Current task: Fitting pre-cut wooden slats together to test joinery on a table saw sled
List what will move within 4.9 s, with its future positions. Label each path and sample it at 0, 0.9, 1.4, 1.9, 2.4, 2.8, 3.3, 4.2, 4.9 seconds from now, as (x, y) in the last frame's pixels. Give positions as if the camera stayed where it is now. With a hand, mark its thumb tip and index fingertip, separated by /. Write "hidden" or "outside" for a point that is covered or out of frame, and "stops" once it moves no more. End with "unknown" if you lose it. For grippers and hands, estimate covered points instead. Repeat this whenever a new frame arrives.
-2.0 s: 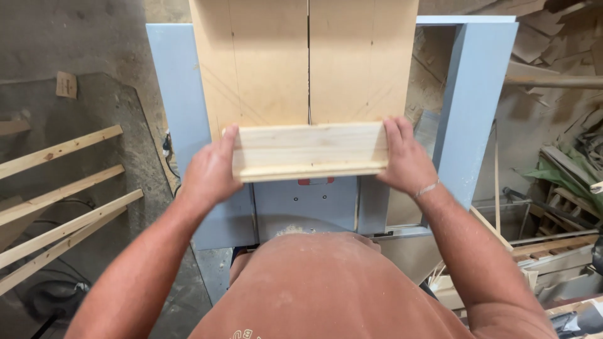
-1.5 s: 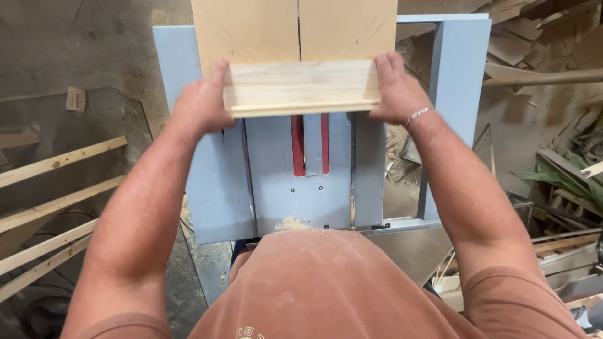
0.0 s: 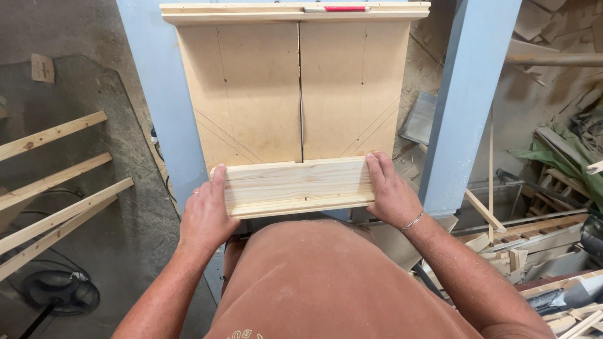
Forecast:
wooden crosscut sled: (301, 105) (299, 78) (300, 70) (296, 16) (296, 15) (300, 112) (300, 128) (296, 123) (296, 123)
stack of pine slats: (299, 183) (297, 164) (299, 157) (294, 102) (294, 114) (300, 193) (302, 204) (301, 198) (281, 215)
left hand: (229, 212)/(220, 166) (231, 198)/(216, 146) (230, 191)/(215, 139) (224, 147)/(205, 83) (233, 158)/(208, 100) (241, 231)/(223, 182) (251, 239)/(222, 193) (240, 188)/(215, 184) (206, 224)/(182, 208)
right hand: (371, 201)/(368, 157) (370, 185)/(370, 138) (371, 178)/(372, 130) (376, 133)/(373, 74) (372, 145)/(371, 91) (367, 212)/(367, 165) (359, 221)/(366, 173) (357, 194)/(374, 178) (361, 203)/(371, 189)

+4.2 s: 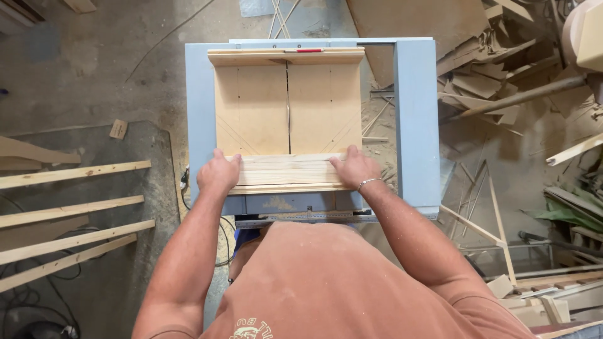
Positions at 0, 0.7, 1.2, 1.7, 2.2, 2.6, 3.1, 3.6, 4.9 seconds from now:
stack of pine slats: (287, 169) (267, 167) (265, 176) (264, 175) (261, 171) (263, 171) (254, 170) (266, 194) (293, 203)
left hand: (239, 157)/(222, 159) (207, 161)/(193, 152) (214, 179)/(204, 160) (212, 189)/(209, 169) (208, 189)/(207, 154) (211, 167)/(201, 154) (190, 153)/(188, 153) (200, 169)/(197, 170) (247, 214)/(228, 206)
right hand: (330, 158)/(348, 156) (333, 162)/(342, 156) (320, 179)/(323, 163) (315, 186)/(319, 167) (316, 183)/(318, 164) (310, 174)/(327, 149) (302, 170)/(322, 153) (324, 220)/(326, 183) (326, 217)/(323, 206)

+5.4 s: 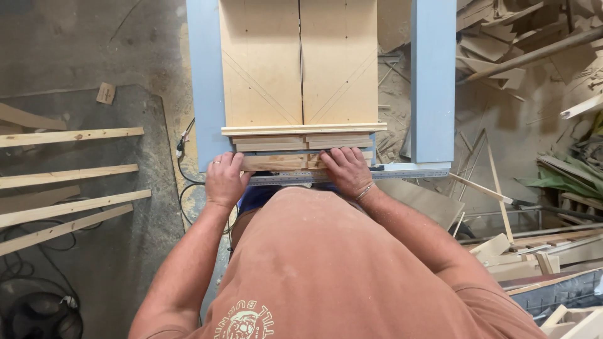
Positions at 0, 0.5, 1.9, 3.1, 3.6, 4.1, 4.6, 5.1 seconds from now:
notched pine slat: hidden hidden (328, 112) (292, 109) (285, 110) stops
notched pine slat: hidden hidden (288, 161) (294, 116) (288, 122) (283, 125) (284, 124) (280, 127)
left hand: (250, 174)/(240, 157) (252, 170)/(247, 162) (241, 175)/(234, 167) (288, 145)/(293, 132) (286, 149)/(288, 142) (278, 145)/(286, 140) (278, 147)/(283, 130) (275, 149)/(279, 133)
right hand: (326, 164)/(324, 155) (348, 150)/(361, 142) (364, 167)/(361, 150) (308, 144)/(310, 131) (307, 146)/(315, 135) (305, 147)/(316, 139) (305, 152)/(311, 136) (302, 152)/(311, 141)

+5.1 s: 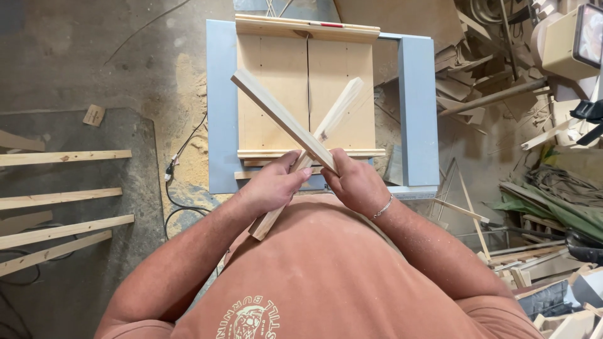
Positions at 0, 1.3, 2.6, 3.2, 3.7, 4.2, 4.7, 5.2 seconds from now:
notched pine slat: (306, 140) (298, 181) (295, 173) (282, 190) (302, 125) (306, 121) (302, 120) (393, 90)
notched pine slat: (309, 153) (307, 168) (297, 162) (271, 138) (293, 143) (295, 148) (291, 149) (296, 181)
left hand: (307, 172)/(304, 158) (322, 187)/(306, 177) (303, 191)/(297, 174) (279, 156)/(262, 157) (289, 169)/(286, 161) (286, 172)/(289, 153) (280, 173)/(286, 154) (281, 184)/(285, 175)
right hand: (325, 175)/(331, 165) (306, 188)/(320, 179) (308, 193)/(316, 176) (302, 198)/(308, 186) (307, 158)/(313, 155) (317, 154)/(321, 155) (309, 152)/(313, 154) (386, 126)/(388, 120)

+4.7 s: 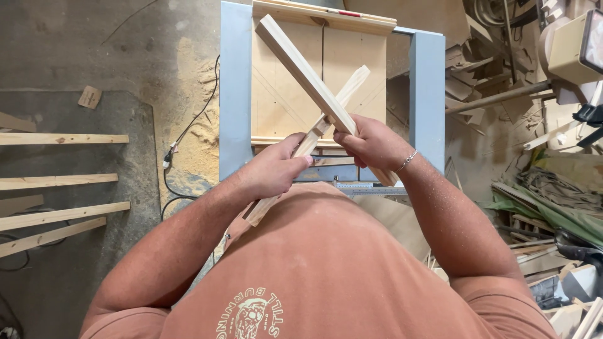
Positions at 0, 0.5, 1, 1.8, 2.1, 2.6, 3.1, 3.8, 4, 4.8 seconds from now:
wooden crosscut sled: (321, 80) (321, 80) (321, 80) (321, 80) (321, 80) (323, 74) (324, 53) (325, 54) (325, 52) (326, 47)
notched pine slat: (330, 105) (420, 80) (340, 127) (330, 125) (329, 127) (328, 120) (326, 94) stops
notched pine slat: (313, 136) (310, 170) (321, 174) hidden hidden hidden (321, 168) stops
left hand: (307, 158)/(310, 140) (298, 171)/(302, 163) (315, 162)/(313, 165) (312, 137)/(312, 117) (300, 141)/(301, 121) (295, 127)/(294, 112) (296, 103)/(293, 88) (296, 94)/(292, 86) stops
right hand: (336, 138)/(338, 140) (411, 117)/(412, 110) (352, 134)/(350, 124) (342, 129)/(346, 126) (351, 137)/(351, 128) (364, 134)/(373, 120) (362, 107)/(369, 92) stops

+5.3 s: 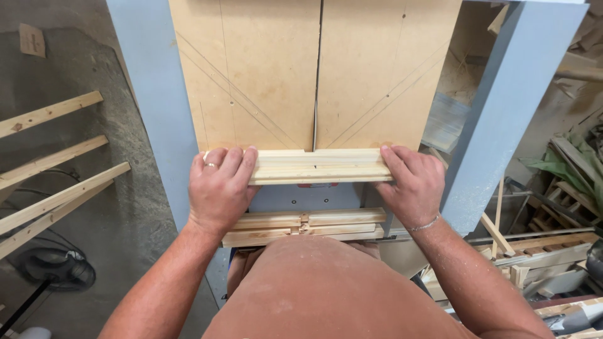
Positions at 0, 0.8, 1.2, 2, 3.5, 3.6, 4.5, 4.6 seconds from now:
wooden crosscut sled: (317, 73) (315, 77) (314, 121) (311, 146) stops
notched pine slat: (309, 157) (308, 175) (312, 203) (362, 258) (339, 319) (336, 314) (390, 234) (391, 234)
notched pine slat: (304, 218) (304, 218) (304, 218) (297, 226) (292, 238) (297, 243) (278, 245) (278, 245)
left hand: (260, 166)/(253, 150) (269, 197)/(251, 176) (257, 217)/(245, 197) (255, 266)/(246, 256) (268, 266)/(264, 251) (275, 275)/(271, 255) (286, 274)/(291, 267) (288, 273)/(291, 265)
right hand: (368, 170)/(383, 150) (364, 192)/(376, 166) (373, 213)/(387, 190) (354, 292)/(364, 276) outside/(346, 335) outside/(342, 326) (376, 256)/(384, 249) (378, 256)/(384, 247)

